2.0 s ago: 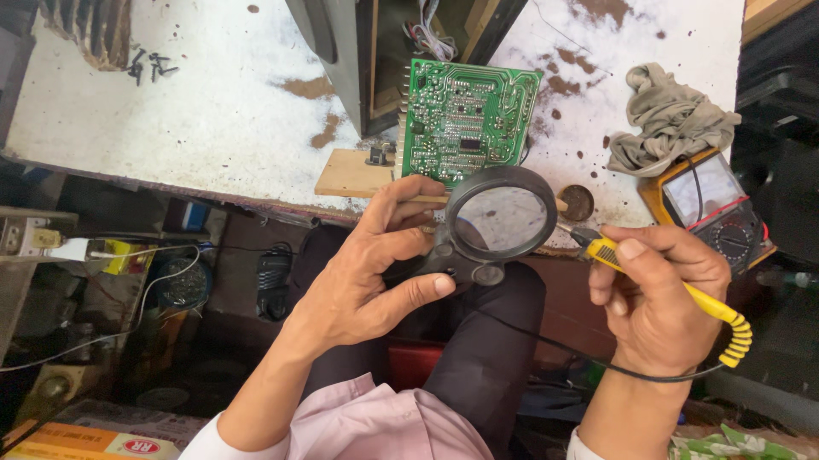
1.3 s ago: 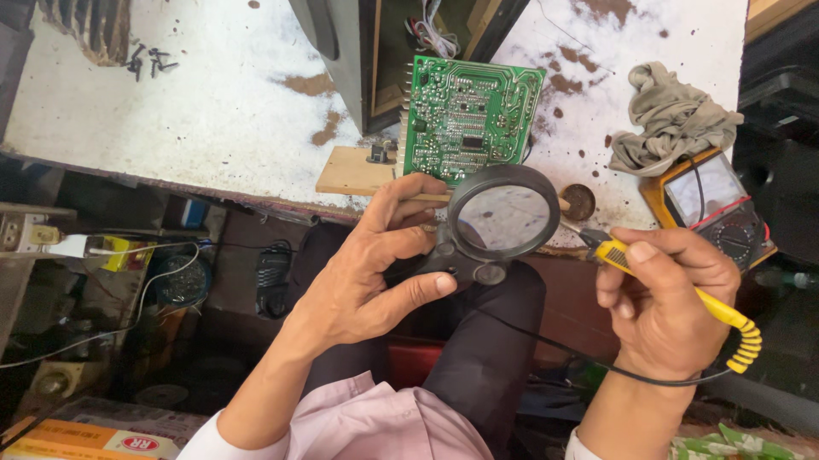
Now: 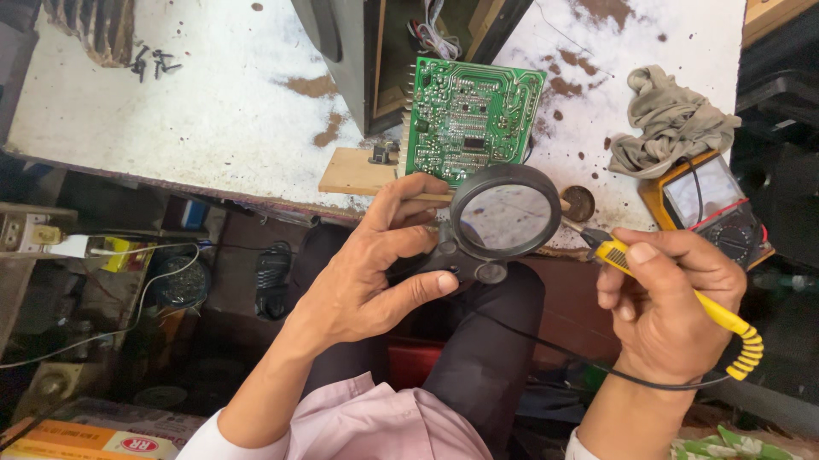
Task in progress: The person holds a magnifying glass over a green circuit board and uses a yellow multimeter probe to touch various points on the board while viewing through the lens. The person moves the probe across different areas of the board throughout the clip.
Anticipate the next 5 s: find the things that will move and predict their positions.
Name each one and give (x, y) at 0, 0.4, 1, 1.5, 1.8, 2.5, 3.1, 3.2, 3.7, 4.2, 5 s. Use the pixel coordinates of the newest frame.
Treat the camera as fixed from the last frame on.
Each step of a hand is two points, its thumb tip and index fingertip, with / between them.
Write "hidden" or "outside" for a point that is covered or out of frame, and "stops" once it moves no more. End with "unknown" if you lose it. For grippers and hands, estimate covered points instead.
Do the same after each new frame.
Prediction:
yellow-handled soldering iron: (624, 262) (621, 261) (619, 258) (648, 276) (653, 312) (617, 306) (656, 313) (653, 307) (619, 279) (638, 250) (634, 250)
right hand: (644, 250)/(628, 245) (639, 249)/(622, 244) (638, 245)/(619, 241) (670, 265)/(647, 262) (674, 304)/(654, 294) (636, 307)/(627, 291) (684, 311)/(657, 297) (679, 302)/(654, 295) (638, 266)/(621, 261) (656, 234)/(637, 238) (651, 234)/(636, 236)

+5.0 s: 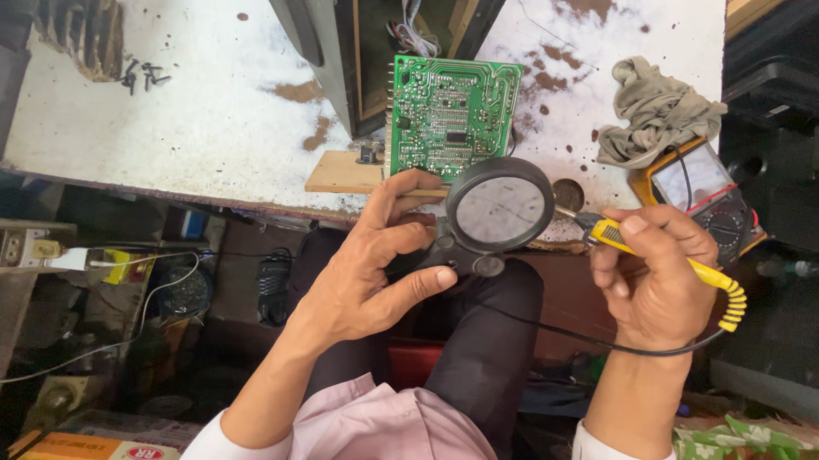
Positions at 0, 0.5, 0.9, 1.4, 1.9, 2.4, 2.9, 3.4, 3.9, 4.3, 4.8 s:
yellow-handled soldering iron: (623, 239) (629, 242) (625, 238) (625, 235) (632, 234) (625, 234) (630, 234) (628, 237) (689, 288) (629, 283) (627, 279)
right hand: (639, 222)/(625, 225) (648, 227)/(633, 232) (642, 222)/(630, 224) (641, 218)/(621, 223) (651, 217)/(630, 223) (642, 218)/(620, 221) (646, 222)/(624, 223) (644, 221)/(622, 225) (718, 278)/(701, 277) (639, 273)/(632, 269) (637, 265)/(629, 265)

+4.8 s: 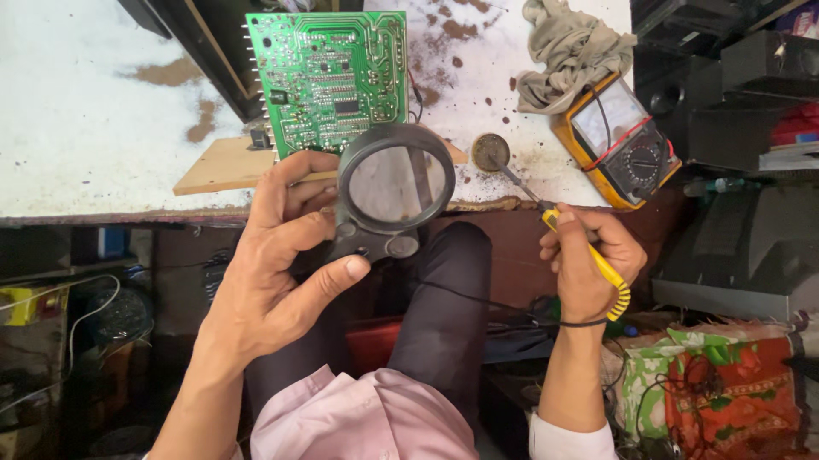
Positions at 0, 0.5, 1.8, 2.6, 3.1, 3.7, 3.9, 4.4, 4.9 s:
black magnifying glass: (388, 197) (401, 194) (408, 195) (405, 195) (405, 194) (405, 193) (406, 194) (406, 194) (413, 190)
yellow-handled soldering iron: (559, 226) (632, 239) (540, 201) (540, 212) (532, 219) (534, 218) (540, 218) (546, 211) (562, 178)
right hand: (566, 210)/(559, 211) (652, 230)/(629, 237) (553, 180)/(540, 182) (547, 195)/(537, 194) (531, 218)/(532, 200) (534, 216)/(533, 198) (543, 213)/(542, 198) (553, 197)/(544, 192) (578, 167)/(557, 174)

